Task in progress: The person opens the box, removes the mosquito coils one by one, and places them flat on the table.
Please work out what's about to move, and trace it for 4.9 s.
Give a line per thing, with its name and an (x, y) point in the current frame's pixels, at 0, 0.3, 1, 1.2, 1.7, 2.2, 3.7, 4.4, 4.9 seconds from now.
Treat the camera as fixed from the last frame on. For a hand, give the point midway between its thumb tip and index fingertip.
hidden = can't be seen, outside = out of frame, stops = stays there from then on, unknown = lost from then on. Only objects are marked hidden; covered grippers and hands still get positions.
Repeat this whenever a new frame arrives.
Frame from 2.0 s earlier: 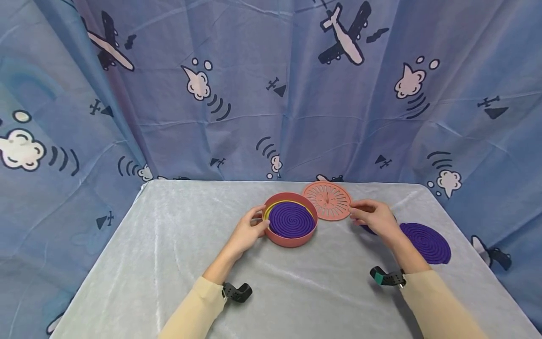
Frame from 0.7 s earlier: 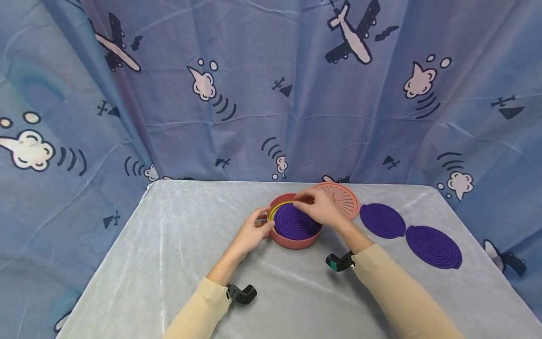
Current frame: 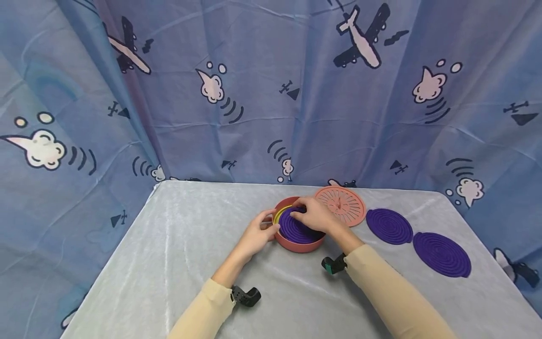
purple spiral mosquito coil: (301, 226) (301, 226) (302, 225) (302, 225) (303, 222) (320, 221) (385, 263) (389, 266) (390, 266)
right hand: (300, 209) (302, 210) (310, 209) (312, 213) (319, 211) (337, 210) (402, 250) (421, 259) (405, 249)

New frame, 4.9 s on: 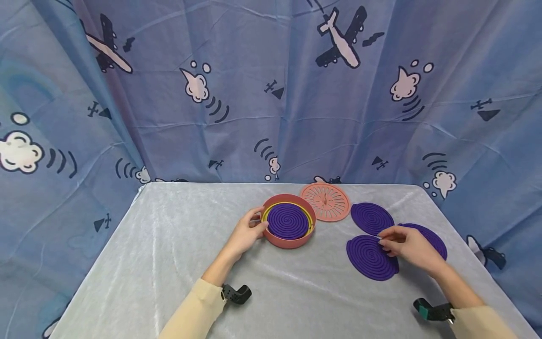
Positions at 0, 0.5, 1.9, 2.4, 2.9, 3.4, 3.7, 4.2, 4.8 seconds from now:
left hand: (275, 214) (275, 214) (276, 214) (276, 215) (275, 210) (287, 200) (293, 198) (296, 200) (295, 202)
right hand: (387, 240) (351, 227) (320, 217) stops

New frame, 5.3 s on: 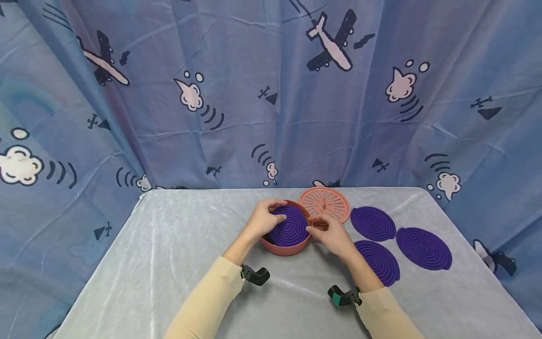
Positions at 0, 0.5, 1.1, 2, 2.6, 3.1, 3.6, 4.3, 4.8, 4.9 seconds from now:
purple spiral mosquito coil: (286, 226) (286, 225) (277, 217) (228, 206) (192, 212) (184, 218) (183, 223) stops
left hand: (295, 210) (298, 217) (286, 206) (236, 195) (199, 201) (189, 208) (188, 214) (183, 215) (210, 206) (218, 204)

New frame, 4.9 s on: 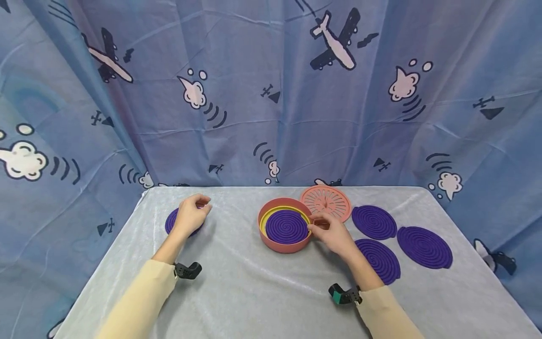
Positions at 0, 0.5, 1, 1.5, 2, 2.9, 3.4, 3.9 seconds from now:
left hand: (220, 202) (253, 200) (281, 204) (296, 206) (299, 208) (297, 208) (297, 213) (295, 215)

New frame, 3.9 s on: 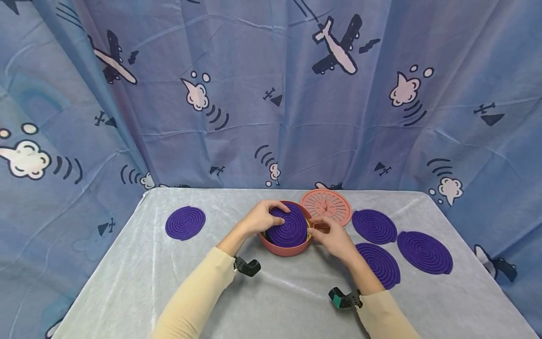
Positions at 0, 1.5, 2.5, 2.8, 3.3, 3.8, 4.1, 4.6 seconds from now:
purple spiral mosquito coil: (286, 225) (235, 208) (228, 224) stops
left hand: (296, 217) (243, 198) (234, 214) (233, 213) (234, 211) (246, 205) (260, 205) (280, 203)

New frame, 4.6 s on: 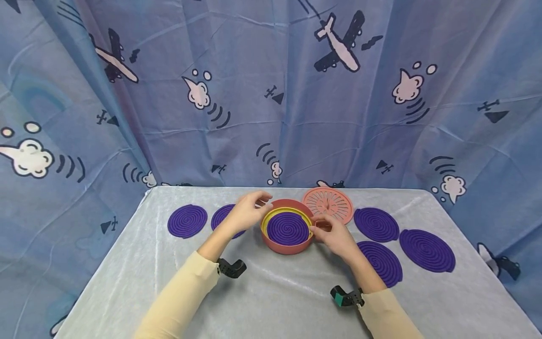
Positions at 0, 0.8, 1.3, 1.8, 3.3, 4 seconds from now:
left hand: (282, 201) (300, 210) (300, 212) (299, 212) (295, 211) (296, 216)

